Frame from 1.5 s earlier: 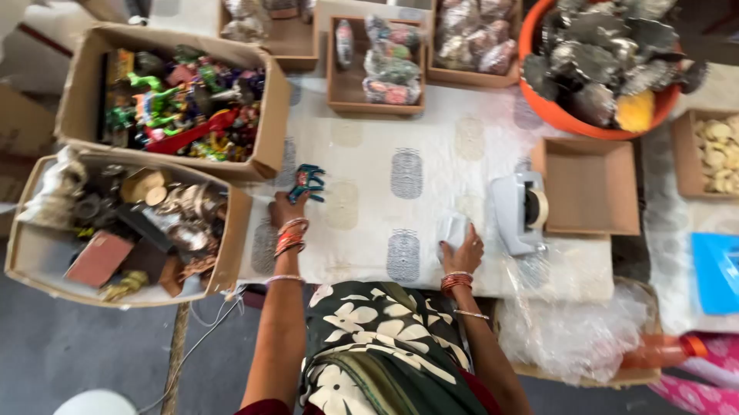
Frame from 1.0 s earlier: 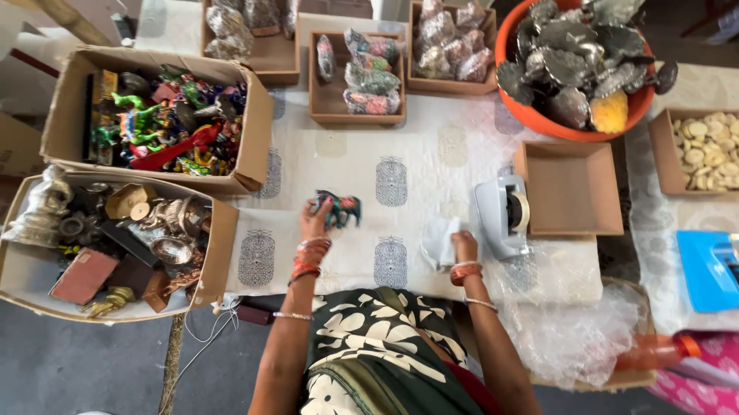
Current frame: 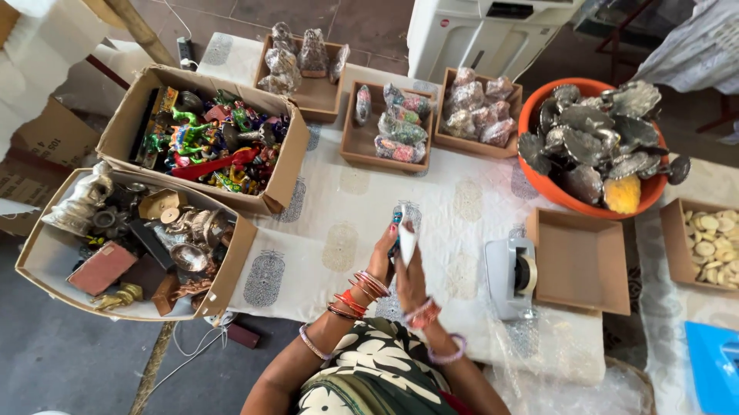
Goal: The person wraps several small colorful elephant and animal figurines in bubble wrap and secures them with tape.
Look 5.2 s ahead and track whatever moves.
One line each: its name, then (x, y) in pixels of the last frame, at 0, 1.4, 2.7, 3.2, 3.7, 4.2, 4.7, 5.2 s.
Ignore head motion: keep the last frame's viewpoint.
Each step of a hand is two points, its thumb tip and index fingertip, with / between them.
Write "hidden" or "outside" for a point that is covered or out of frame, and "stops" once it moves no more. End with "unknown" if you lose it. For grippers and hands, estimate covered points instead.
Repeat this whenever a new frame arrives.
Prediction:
teal painted animal figurine: (396, 229) (406, 227) (421, 250) (417, 248) (408, 248) (396, 245) (402, 250) (406, 274)
white wiping cloth: (406, 242) (417, 230) (426, 220) (423, 222) (415, 218) (411, 227) (449, 241) (414, 234)
left hand: (392, 229)/(401, 223) (407, 216)/(412, 203) (430, 246)/(432, 230) (423, 243)/(425, 232) (407, 235)/(418, 237) (395, 230)/(406, 231) (389, 226)/(404, 242) (405, 242)/(409, 240)
right hand: (401, 252)/(406, 231) (418, 246)/(415, 237) (428, 259)/(434, 227) (430, 236)/(424, 241) (423, 236)/(417, 236) (416, 241)/(401, 255) (468, 249)/(451, 235) (422, 249)/(425, 226)

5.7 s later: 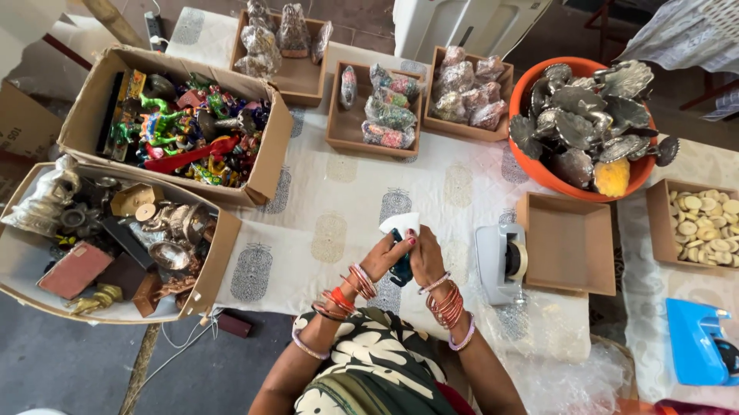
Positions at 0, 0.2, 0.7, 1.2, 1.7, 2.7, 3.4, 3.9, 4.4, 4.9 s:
teal painted animal figurine: (401, 261) (388, 251) (390, 250) (384, 250) (381, 253) (379, 240) (389, 249) (389, 249) (389, 255) (392, 246)
white wiping cloth: (402, 225) (397, 223) (397, 227) (395, 230) (388, 232) (443, 284) (414, 251) (413, 257) (397, 242) (401, 232)
left hand: (411, 241)/(410, 238) (396, 227)/(394, 230) (396, 228)/(392, 230) (376, 217)/(394, 225) (371, 217)/(392, 226) (356, 220)/(383, 232) (378, 232)/(381, 240) (375, 235)/(378, 240) (381, 236)/(382, 240) (385, 228)/(387, 232)
right hand: (413, 233)/(406, 228) (403, 251)/(404, 229) (407, 250)/(405, 235) (399, 255)/(399, 231) (396, 258)/(389, 241) (461, 270)/(447, 265) (418, 242)/(415, 254) (420, 243)/(423, 252) (404, 254)/(399, 242) (403, 251)/(391, 246)

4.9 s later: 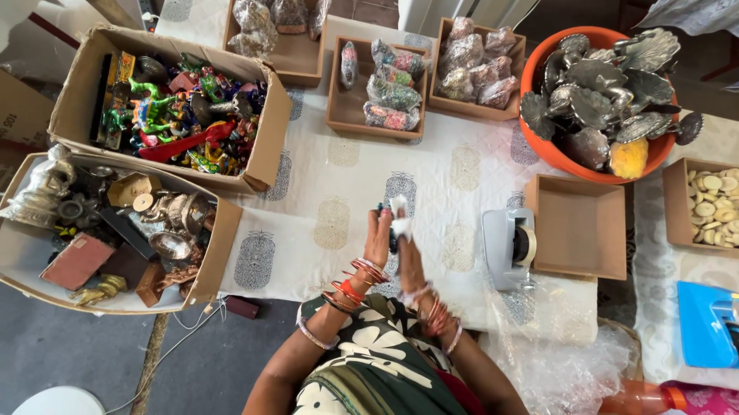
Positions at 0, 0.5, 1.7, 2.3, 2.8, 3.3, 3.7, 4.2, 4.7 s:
teal painted animal figurine: (391, 234) (390, 235) (406, 237) (401, 242) (384, 221) (388, 221) (410, 232) (416, 230) (413, 227)
white wiping cloth: (401, 219) (400, 221) (420, 204) (410, 210) (404, 236) (409, 217) (416, 197) (421, 191) (421, 190)
left hand: (383, 217)/(385, 220) (383, 214)/(392, 218) (396, 226)/(398, 228) (383, 225)/(397, 225) (381, 214)/(374, 206) (388, 213)/(382, 205) (404, 226)/(400, 218) (401, 223)/(406, 216) (398, 222)/(404, 217)
right hand: (403, 239)/(391, 233) (400, 239)/(407, 214) (423, 223)/(415, 227) (422, 216)/(408, 219) (404, 253)/(398, 253) (410, 237)/(402, 228) (429, 215)/(414, 217) (435, 219)/(415, 215) (433, 214)/(410, 212)

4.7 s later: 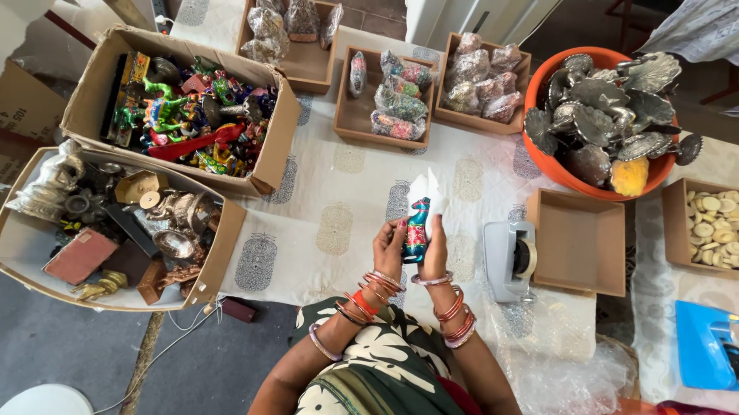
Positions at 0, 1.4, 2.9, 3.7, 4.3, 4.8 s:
teal painted animal figurine: (417, 231) (378, 213) (382, 216) (400, 226) (410, 229) (395, 221)
white wiping cloth: (426, 195) (393, 225) (393, 223) (412, 204) (423, 209) (409, 240)
left hand: (402, 225)/(408, 221) (367, 212)/(389, 210) (374, 211)/(396, 226) (398, 218)/(402, 210) (414, 226)/(414, 212) (394, 217)/(398, 208)
right hand: (437, 218)/(414, 216) (389, 260)/(390, 232) (391, 256)/(393, 226) (415, 229)/(406, 220) (417, 229)/(410, 230) (412, 238)/(403, 234)

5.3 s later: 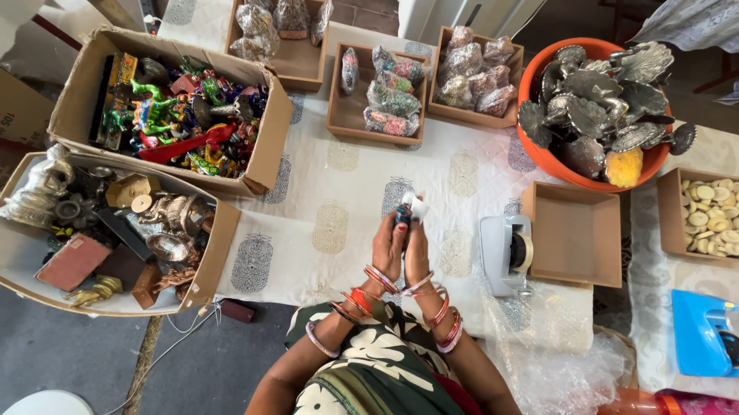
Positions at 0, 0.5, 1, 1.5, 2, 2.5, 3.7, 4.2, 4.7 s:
teal painted animal figurine: (403, 222) (404, 224) (389, 208) (382, 209) (387, 210) (387, 210) (397, 214) (377, 206) (377, 215)
white wiping cloth: (416, 207) (412, 206) (408, 216) (396, 226) (401, 221) (400, 215) (408, 223) (384, 238) (391, 239)
left hand: (400, 223)/(404, 212) (402, 224)/(403, 212) (390, 211)/(397, 203) (376, 209)/(390, 220) (382, 212)/(381, 202) (383, 212)/(372, 186) (391, 217)/(395, 195) (352, 197)/(377, 185) (356, 205)/(386, 202)
right hand: (415, 226)/(405, 222) (418, 231)/(410, 229) (401, 244)/(404, 220) (389, 258)/(391, 228) (396, 248)/(399, 220) (396, 243)/(396, 216) (396, 247)/(403, 219) (381, 265)/(377, 234) (385, 265)/(380, 237)

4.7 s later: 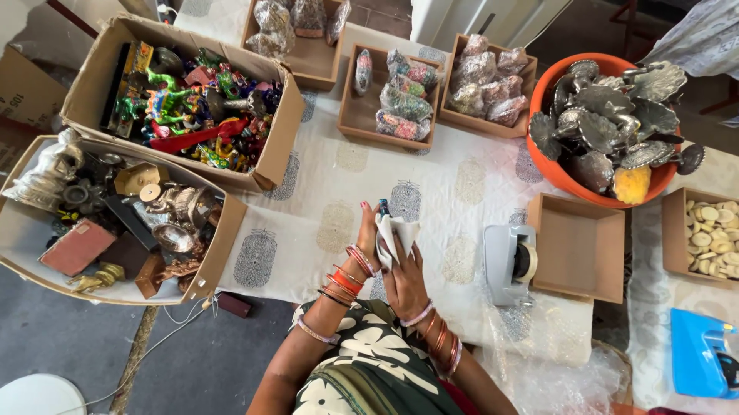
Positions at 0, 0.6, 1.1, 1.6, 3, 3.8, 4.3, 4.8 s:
teal painted animal figurine: (382, 214) (380, 215) (398, 221) (414, 220) hidden (373, 222) (378, 214) (379, 214)
white wiping cloth: (396, 239) (393, 237) (381, 239) (393, 222) (398, 221) (389, 234) stops
left hand: (362, 204)/(391, 202) (365, 204)/(393, 211) (381, 209)/(402, 208) (401, 219)/(422, 219) (370, 211)/(396, 217) (354, 205)/(376, 205) (373, 204)/(379, 199) (372, 202)/(381, 198)
right hand: (389, 265)/(385, 236) (385, 266)/(381, 241) (383, 271)/(372, 249) (391, 252)/(386, 225) (396, 247)/(393, 219) (385, 262)/(387, 232) (377, 275)/(379, 244) (376, 275)/(386, 239)

